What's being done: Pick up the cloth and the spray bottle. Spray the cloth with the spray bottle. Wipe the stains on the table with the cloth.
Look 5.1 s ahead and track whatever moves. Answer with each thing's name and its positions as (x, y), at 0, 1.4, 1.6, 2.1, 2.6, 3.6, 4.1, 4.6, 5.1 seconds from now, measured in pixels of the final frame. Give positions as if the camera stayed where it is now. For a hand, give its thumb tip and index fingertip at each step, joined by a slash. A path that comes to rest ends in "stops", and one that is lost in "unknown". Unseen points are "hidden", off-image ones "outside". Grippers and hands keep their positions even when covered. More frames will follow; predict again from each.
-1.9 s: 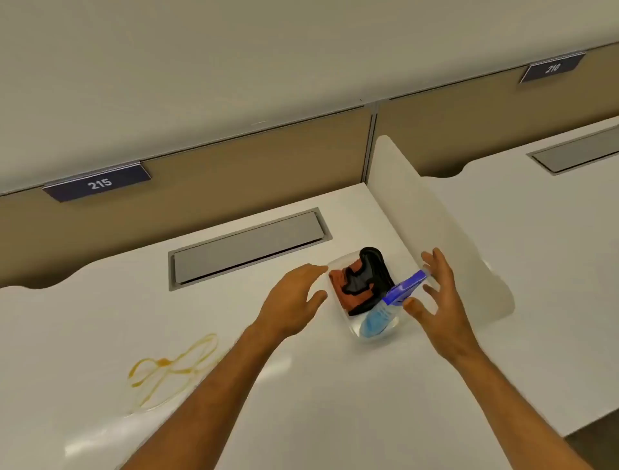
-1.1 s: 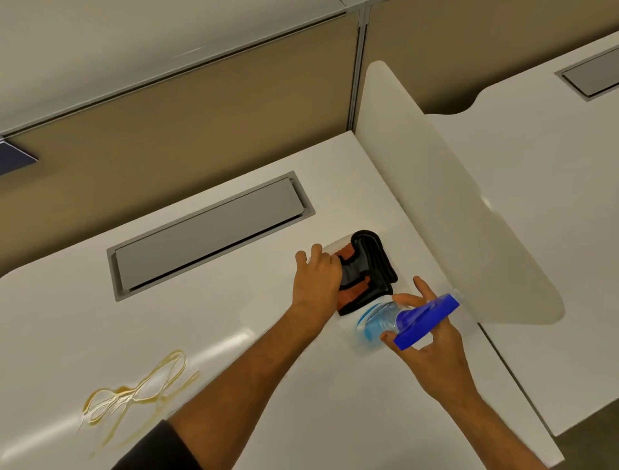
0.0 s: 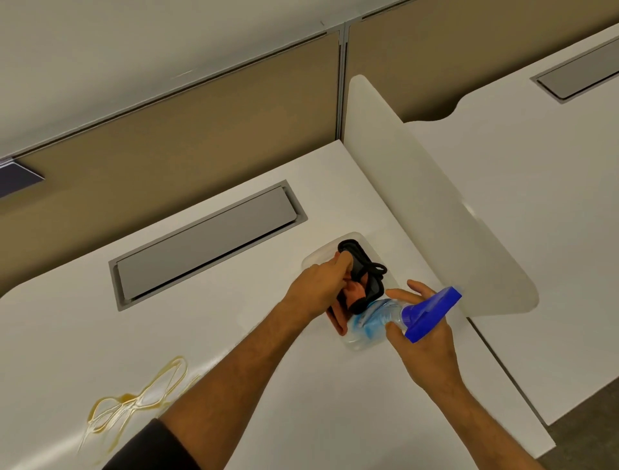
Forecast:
orange cloth with black trim: (356, 283) outside outside outside outside outside outside outside outside
spray bottle with blue trigger: (397, 317) outside outside outside outside (301, 412) (322, 387) (340, 398) (340, 398)
left hand: (348, 278)/(347, 277) outside outside outside outside outside/(14, 456) outside outside (36, 456)/(48, 427)
right hand: (386, 325)/(411, 290) outside outside outside outside (247, 451)/(272, 404) outside/(313, 442) outside (64, 419)/(64, 406)

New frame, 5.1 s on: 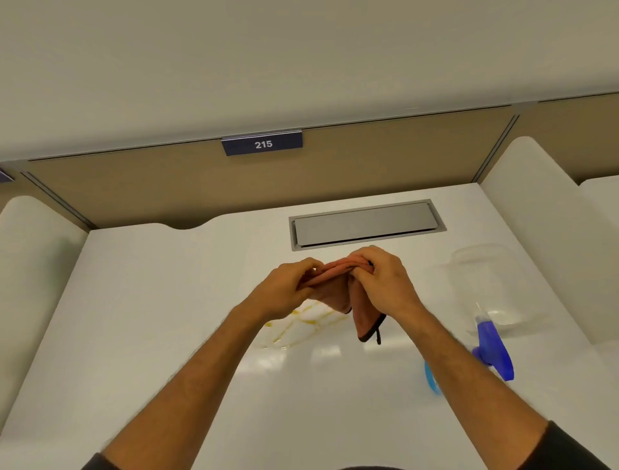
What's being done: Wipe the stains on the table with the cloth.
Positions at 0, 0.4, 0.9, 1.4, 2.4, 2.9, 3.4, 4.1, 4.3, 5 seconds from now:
orange cloth with black trim: (342, 287) (352, 270) (350, 304) (332, 300) (288, 282) (306, 351) (285, 284) (297, 358) (299, 359) (336, 392)
left hand: (314, 287)/(326, 272) (327, 293)/(339, 289) (270, 319)/(262, 303) (242, 333)/(231, 307) (228, 340)/(213, 310) (230, 342)/(216, 312) (233, 344)/(216, 311) (266, 384)/(256, 350) (280, 366)/(261, 347) (305, 402)/(311, 374)
right hand: (356, 263)/(349, 259) (378, 296)/(367, 288) (345, 314)/(354, 293) (315, 305)/(322, 287) (266, 299)/(283, 272) (289, 392)/(299, 346) (263, 307)/(275, 276) (292, 381)/(300, 342) (334, 361)/(346, 325) (361, 396)/(351, 388)

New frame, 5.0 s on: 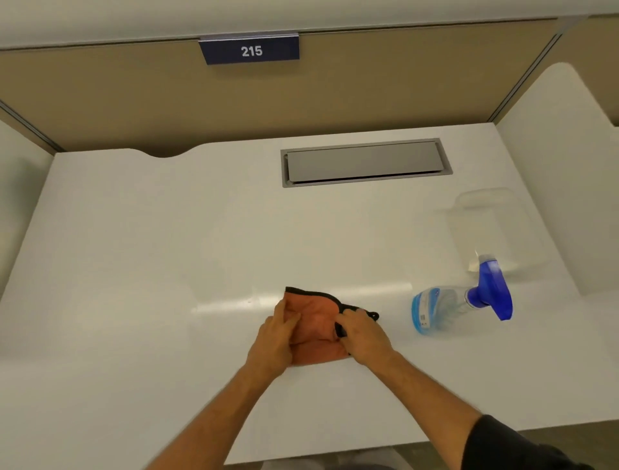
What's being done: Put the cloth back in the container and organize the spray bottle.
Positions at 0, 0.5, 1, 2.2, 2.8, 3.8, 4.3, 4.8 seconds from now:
orange cloth with black trim: (321, 327) (341, 281) (448, 203) (485, 218) (499, 208) (504, 205) stops
spray bottle with blue trigger: (457, 302) (457, 302) (457, 302) (457, 302) (457, 302) (471, 263) (546, 212) (524, 235)
left hand: (289, 336)/(297, 310) (298, 285)/(301, 275) (406, 188)/(401, 175) (474, 204)/(470, 195) (449, 228)/(452, 216) (473, 297)/(473, 266) (540, 236)/(536, 204) (521, 254)/(524, 227)
right hand: (345, 332)/(336, 325) (373, 278)/(378, 252) (516, 170)/(532, 129) (522, 193)/(519, 188) (540, 205)/(533, 192) (494, 274)/(518, 237) (583, 197)/outside (544, 227)/(577, 209)

